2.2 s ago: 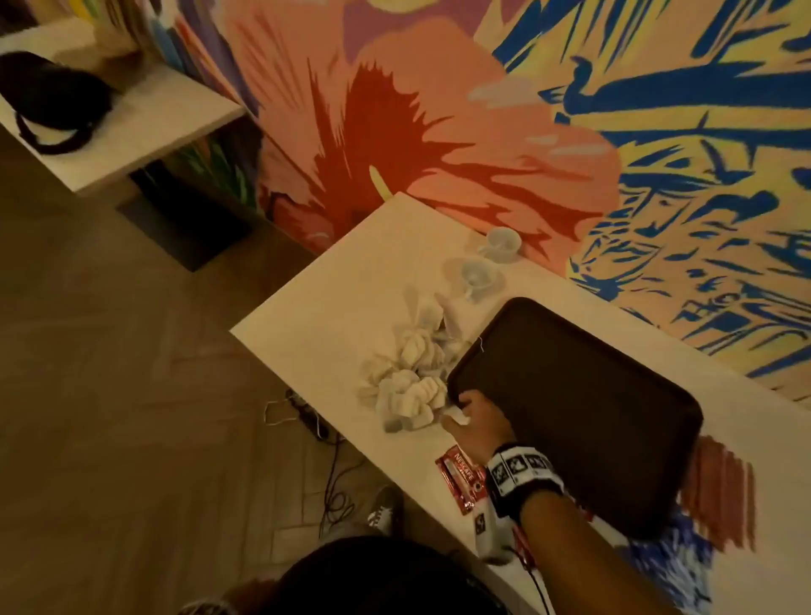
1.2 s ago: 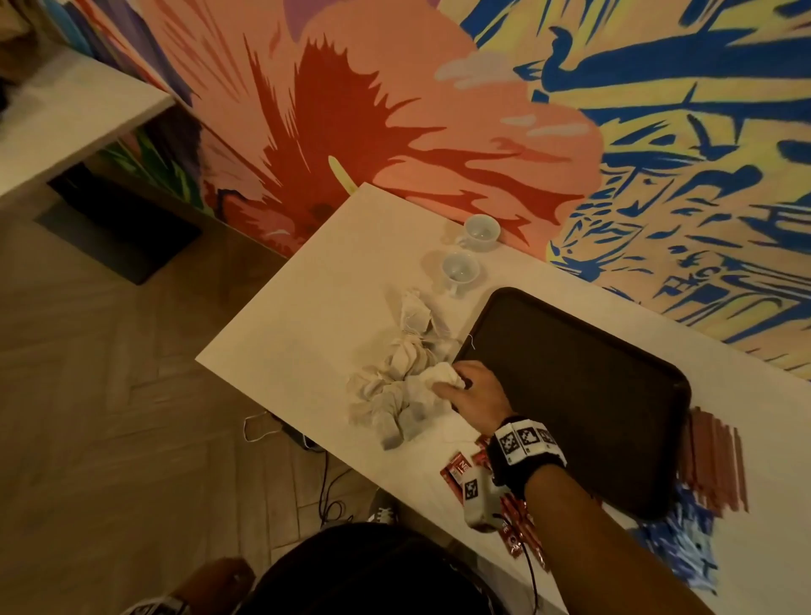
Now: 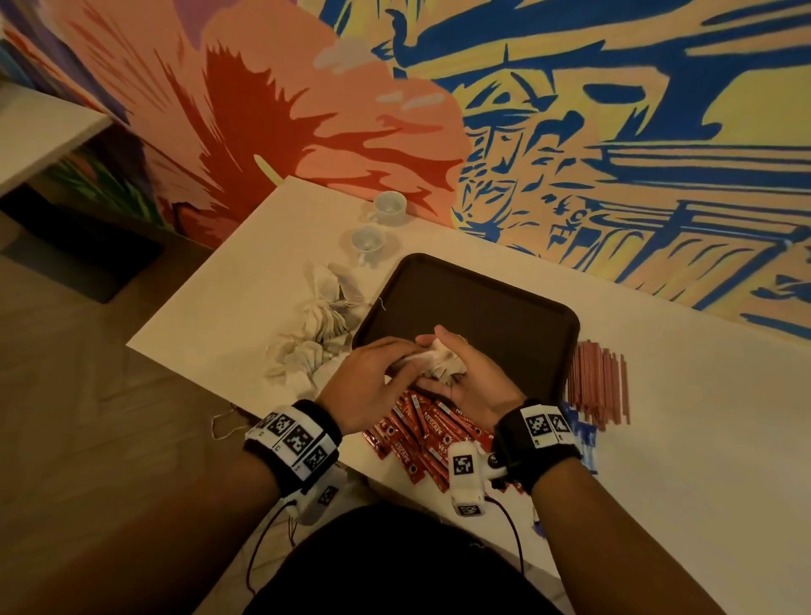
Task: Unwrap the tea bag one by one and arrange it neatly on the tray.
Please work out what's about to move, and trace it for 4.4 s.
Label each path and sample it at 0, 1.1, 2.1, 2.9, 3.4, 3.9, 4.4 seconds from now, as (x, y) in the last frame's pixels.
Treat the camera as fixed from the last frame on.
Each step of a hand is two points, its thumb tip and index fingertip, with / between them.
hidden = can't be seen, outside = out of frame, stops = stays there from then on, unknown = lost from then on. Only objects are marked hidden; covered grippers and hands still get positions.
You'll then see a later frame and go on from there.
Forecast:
bunch of white tea bags: (437, 361) (487, 311) (454, 309) (483, 324) (470, 289) (454, 273) (471, 295)
white tea bag: hidden (382, 290) (407, 296) (405, 274) (411, 276) (413, 255) (412, 227)
left hand: (421, 363)/(428, 351) (377, 293)/(384, 291) (402, 298)/(409, 292) (401, 263)/(402, 266) (404, 263)/(407, 266) (401, 242)/(404, 239) (409, 213)/(413, 216)
right hand: (436, 333)/(415, 342) (471, 298)/(470, 294) (419, 299)/(413, 297) (456, 295)/(444, 308) (440, 267)/(433, 265) (417, 262)/(419, 267) (450, 291)/(442, 284)

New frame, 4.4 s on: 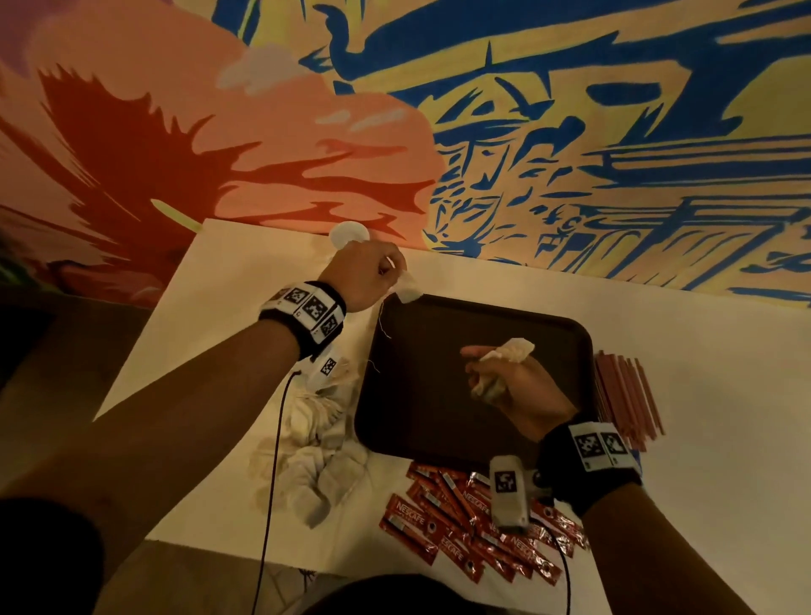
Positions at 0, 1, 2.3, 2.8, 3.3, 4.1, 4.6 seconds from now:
bunch of white tea bags: (503, 364) (476, 367) (469, 364) (503, 395) (557, 442) (557, 408) (503, 382)
white tea bag: hidden hidden hidden (463, 381) (508, 450) (397, 326) (403, 309)
left hand: (397, 269)/(402, 270) (397, 288)/(395, 271) (410, 299)/(415, 288) (471, 407)/(465, 370) (498, 442)/(501, 442) (389, 314)/(389, 318) (400, 303)/(397, 306)
right hand: (476, 363)/(462, 354) (460, 354)/(443, 358) (452, 352)/(434, 351) (476, 388)/(457, 384) (514, 466)/(504, 449) (525, 398)/(509, 396) (475, 379)/(470, 387)

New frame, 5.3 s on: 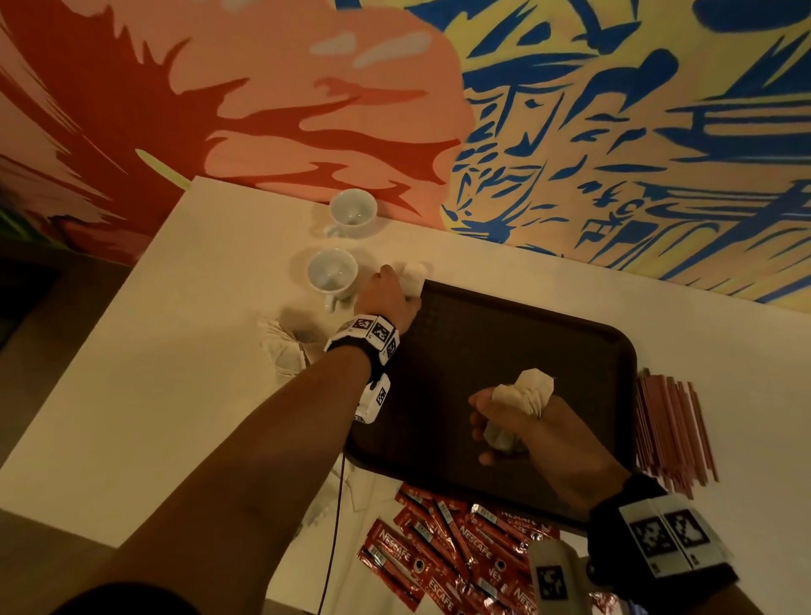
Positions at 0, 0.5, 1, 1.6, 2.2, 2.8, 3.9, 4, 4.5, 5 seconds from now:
bunch of white tea bags: (518, 406) (521, 405) (520, 407) (522, 399) (563, 460) (628, 569) (601, 449) (586, 445) (547, 408) (510, 398)
white tea bag: hidden hidden hidden hidden hidden hidden (533, 446) (508, 425) (390, 293) (403, 307)
left hand: (415, 297)/(389, 280) (411, 281)/(395, 273) (420, 293)/(401, 274) (417, 285)/(399, 283) (516, 501)/(505, 452) (588, 564)/(580, 541) (515, 445)/(499, 440) (491, 417)/(476, 420) (390, 278)/(382, 280) (394, 298)/(393, 306)
right hand: (488, 401)/(473, 401) (492, 400)/(477, 401) (489, 402)/(477, 404) (501, 404)/(475, 391) (527, 467)/(512, 444) (589, 564)/(554, 543) (525, 476)/(526, 460) (522, 452)/(511, 444) (534, 399)/(494, 404) (501, 387)/(465, 389)

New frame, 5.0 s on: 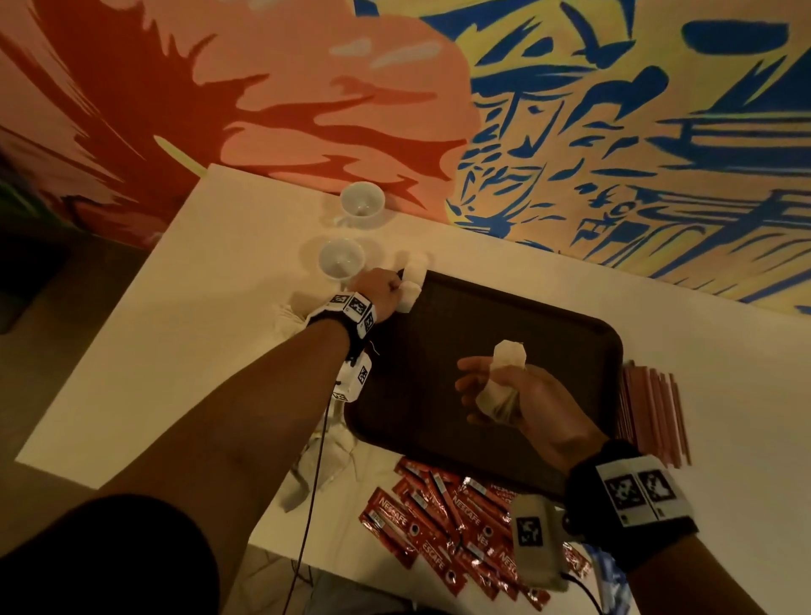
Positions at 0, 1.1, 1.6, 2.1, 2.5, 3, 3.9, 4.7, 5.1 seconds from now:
bunch of white tea bags: (502, 379) (502, 389) (499, 389) (500, 394) (498, 393) (496, 394) (535, 406) (613, 494) (563, 451)
white tea bag: hidden hidden hidden hidden hidden hidden (500, 399) (516, 503) (499, 464)
left hand: (399, 287)/(398, 294) (414, 291)/(391, 284) (421, 289)/(393, 280) (411, 296)/(407, 291) (402, 302)/(399, 290) (407, 291)/(408, 291) (502, 422)/(505, 396) (518, 521)/(519, 460) (481, 455)/(479, 441)
right hand: (494, 370)/(462, 371) (494, 377)/(464, 377) (492, 378)/(463, 378) (489, 381)/(461, 382) (489, 381)/(460, 381) (488, 380)/(460, 379) (509, 403)/(490, 397) (558, 511)/(532, 483) (513, 471)/(497, 452)

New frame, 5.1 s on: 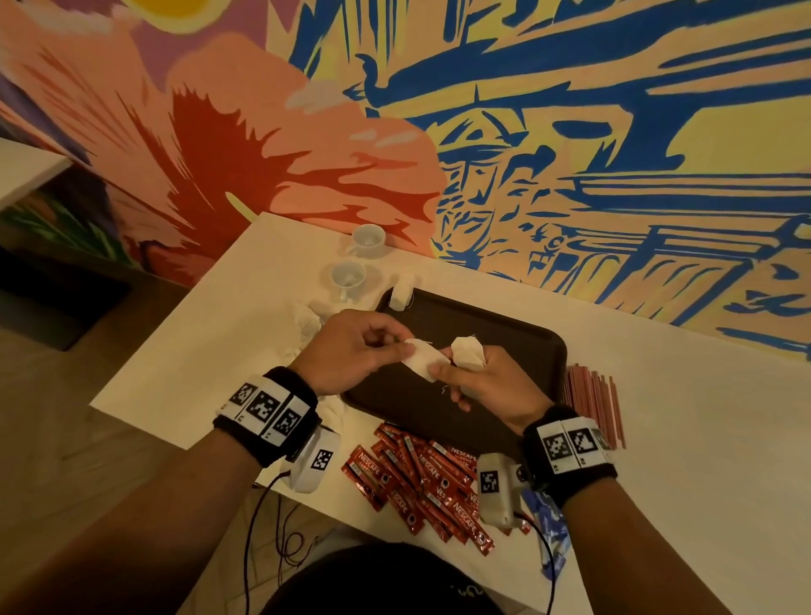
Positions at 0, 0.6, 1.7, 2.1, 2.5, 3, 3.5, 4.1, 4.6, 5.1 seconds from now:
bunch of white tea bags: (468, 356) (468, 352) (428, 299) (420, 298) (429, 302) (433, 311) (478, 349) (455, 330) (455, 306) (436, 315)
white tea bag: (424, 359) (381, 327) (399, 310) (401, 307) (396, 305) stops
white tea bag: hidden hidden hidden hidden hidden (408, 310) (438, 340) (417, 337) (375, 259) (380, 319)
left hand: (411, 346)/(412, 341) (377, 320)/(386, 310) (390, 309)/(392, 300) (386, 308)/(390, 303) (389, 307)/(394, 295) (407, 328)/(414, 303) (430, 335)/(433, 334) (407, 326)/(413, 326) (367, 249)/(371, 248) (382, 313)/(381, 318)
right hand: (433, 364)/(429, 361) (446, 352)/(440, 353) (416, 308)/(412, 310) (403, 310)/(406, 313) (418, 291)/(412, 294) (419, 307)/(406, 307) (461, 333)/(438, 342) (415, 341)/(421, 342) (439, 309)/(424, 309) (426, 322)/(415, 321)

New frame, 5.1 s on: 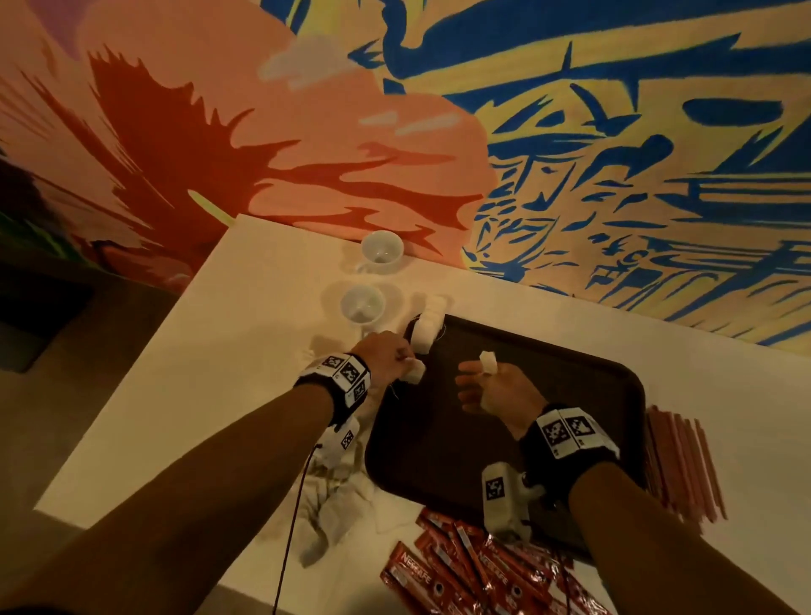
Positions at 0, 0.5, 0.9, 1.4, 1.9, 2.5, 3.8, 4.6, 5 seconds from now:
bunch of white tea bags: (488, 365) (469, 335) (458, 324) (455, 323) (479, 344) (591, 461) outside (625, 553) (558, 481)
white tea bag: (412, 370) (416, 340) (419, 344) (421, 343) (417, 345) (442, 392) stops
white tea bag: hidden hidden hidden hidden hidden (561, 465) outside (530, 560) (406, 359)
left hand: (413, 360)/(410, 363) (408, 341)/(414, 324) (420, 356)/(414, 340) (416, 355)/(414, 348) (418, 360)/(420, 346) (553, 482)/(554, 433) outside/(599, 576) (508, 535)/(516, 525) (393, 346)/(395, 343)
right hand: (476, 377)/(459, 372) (456, 349)/(447, 346) (446, 329)/(442, 332) (438, 335)/(426, 326) (460, 339)/(451, 333) (571, 457)/(546, 445) outside (569, 567)/(544, 524) (545, 489)/(507, 484)

